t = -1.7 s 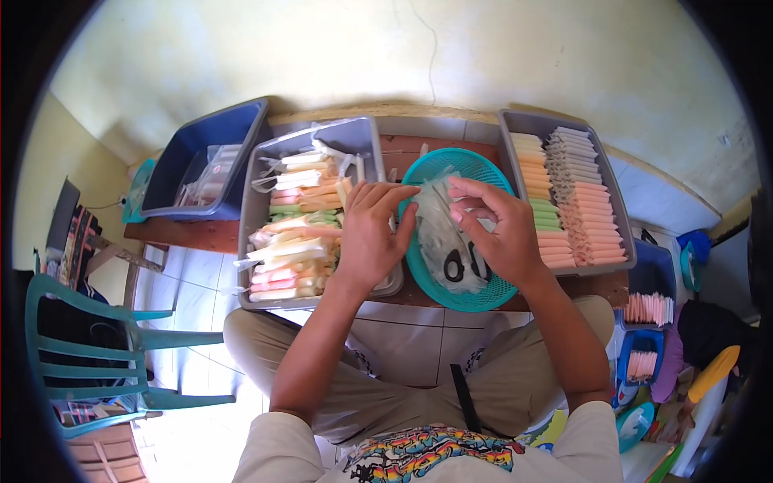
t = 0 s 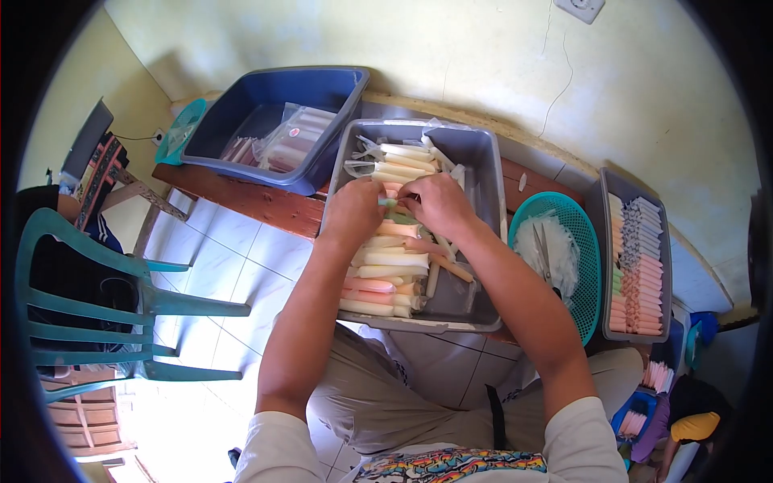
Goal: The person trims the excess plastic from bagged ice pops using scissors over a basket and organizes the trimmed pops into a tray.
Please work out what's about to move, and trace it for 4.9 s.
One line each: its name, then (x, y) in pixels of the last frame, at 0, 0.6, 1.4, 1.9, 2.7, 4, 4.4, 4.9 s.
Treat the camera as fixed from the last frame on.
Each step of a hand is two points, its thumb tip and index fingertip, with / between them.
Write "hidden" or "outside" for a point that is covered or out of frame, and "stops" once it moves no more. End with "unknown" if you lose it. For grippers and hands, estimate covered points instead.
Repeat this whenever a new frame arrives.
black-handled scissors: (546, 268) (546, 268) (546, 268) (546, 268) (546, 268) (565, 283) (566, 290) (564, 281)
green ice pop: (390, 203) (406, 189) (533, 248) (546, 255) (535, 247) (527, 233) (528, 235) (528, 239)
left hand: (383, 208)/(379, 198) (405, 197)/(405, 182) (528, 254)/(546, 242) (536, 262)/(555, 248) (526, 254)/(544, 239) (520, 242)/(533, 225) (520, 242)/(534, 226) (521, 245)/(536, 232)
right hand: (403, 203)/(401, 197) (433, 187)/(435, 183) (572, 260)/(570, 250) (587, 267)/(588, 259) (586, 260)/(589, 244) (551, 318)/(568, 267) (552, 331)/(566, 271) (549, 320)/(564, 261)

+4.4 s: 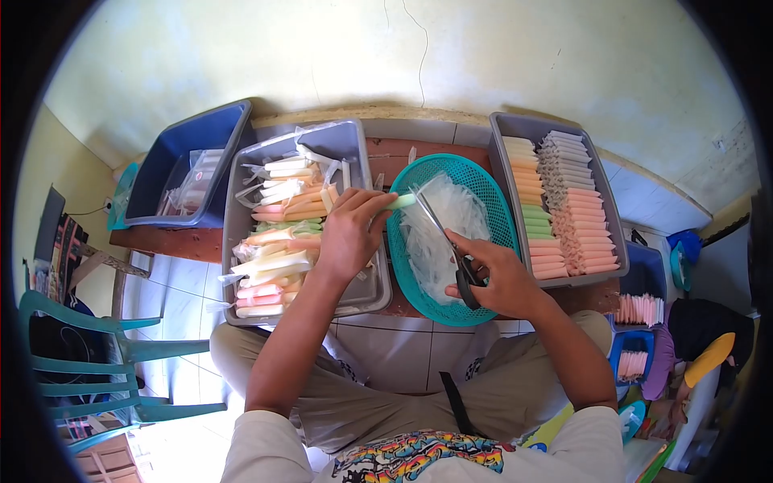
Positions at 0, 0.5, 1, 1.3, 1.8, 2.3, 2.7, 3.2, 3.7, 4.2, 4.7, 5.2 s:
black-handled scissors: (453, 249) (447, 240) (449, 245) (449, 249) (454, 246) (449, 236) (443, 236) (443, 236) (445, 245) stops
green ice pop: (391, 205) (394, 209) (395, 213) (393, 213) (394, 212) (396, 211) (397, 212) (398, 212) (408, 209) (506, 197) (551, 202) (550, 223)
left hand: (387, 215)/(393, 195) (390, 218)/(398, 200) (390, 219)/(400, 203) (390, 219)/(400, 205) (390, 219)/(398, 203) (390, 218)/(400, 202) (392, 219)/(400, 202) (393, 220)/(403, 203) (408, 218)/(415, 193) (507, 208)/(506, 173) (540, 198)/(536, 179) (537, 223)/(539, 218)
right hand: (449, 295)/(446, 229) (439, 285)/(442, 219) (438, 289)/(442, 226) (437, 291)/(443, 229) (440, 282)/(449, 227) (438, 268)/(451, 220) (444, 268)/(445, 224) (442, 273)/(445, 226) (443, 259)/(447, 219) (500, 231)/(505, 208) (562, 218)/(564, 208) (566, 230)/(564, 223)

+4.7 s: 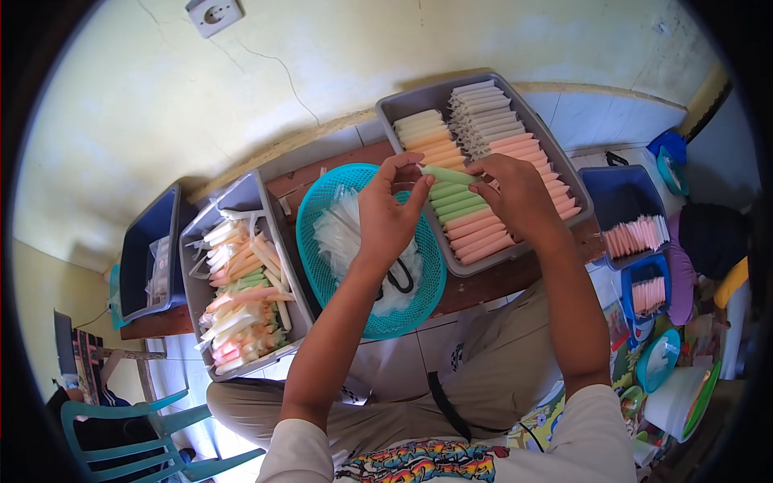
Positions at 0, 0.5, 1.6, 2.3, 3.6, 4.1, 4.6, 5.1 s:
green ice pop: (449, 175) (469, 193) (461, 195) (462, 195) hidden hidden hidden hidden
left hand: (429, 178)/(419, 158) (452, 200)/(453, 194) (453, 212)/(448, 216) (458, 212)/(449, 217) (358, 225)/(356, 209) (250, 271)/(242, 256) (205, 269)/(200, 261) (206, 270)/(204, 261)
right hand: (472, 187)/(472, 173) (494, 194)/(490, 186) (486, 199)/(479, 199) (488, 202)/(479, 202) (405, 212)/(397, 184) (278, 266)/(262, 237) (222, 270)/(211, 248) (218, 263)/(211, 249)

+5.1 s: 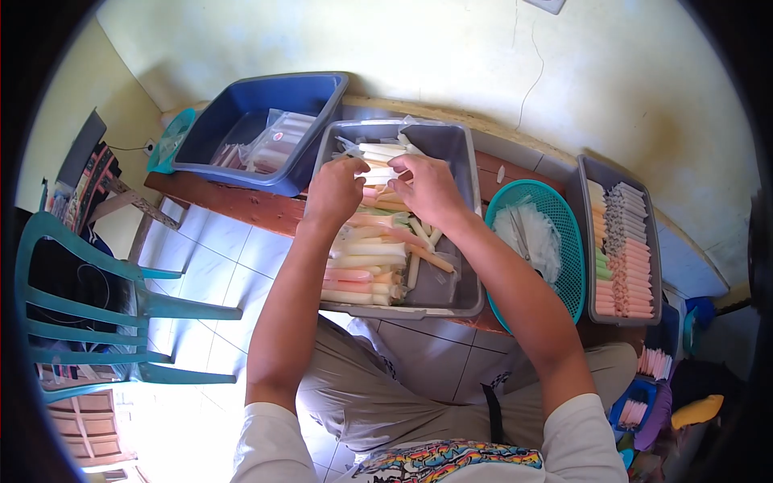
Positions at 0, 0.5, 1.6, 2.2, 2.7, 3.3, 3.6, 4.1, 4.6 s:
black-handled scissors: (525, 248) (525, 248) (525, 248) (525, 248) (525, 248) (522, 264) (517, 260) (538, 262) (535, 270)
pink ice pop: hidden (367, 193) (387, 184) (485, 225) (523, 237) (513, 231) (512, 233) (500, 217) (501, 223)
left hand: (359, 178)/(362, 168) (353, 197)/(361, 190) (386, 193)/(386, 177) (479, 235)/(495, 216) (518, 247)/(541, 233) (508, 239)/(533, 227) (507, 240)/(532, 230) (495, 224)/(517, 211) (493, 228)/(515, 217)
right hand: (391, 181)/(391, 164) (384, 194)/(379, 188) (414, 178)/(410, 177) (518, 222)/(515, 213) (554, 240)/(552, 230) (525, 288)/(534, 257) (515, 292)/(531, 253) (536, 301)/(547, 253) (532, 312)/(545, 256)

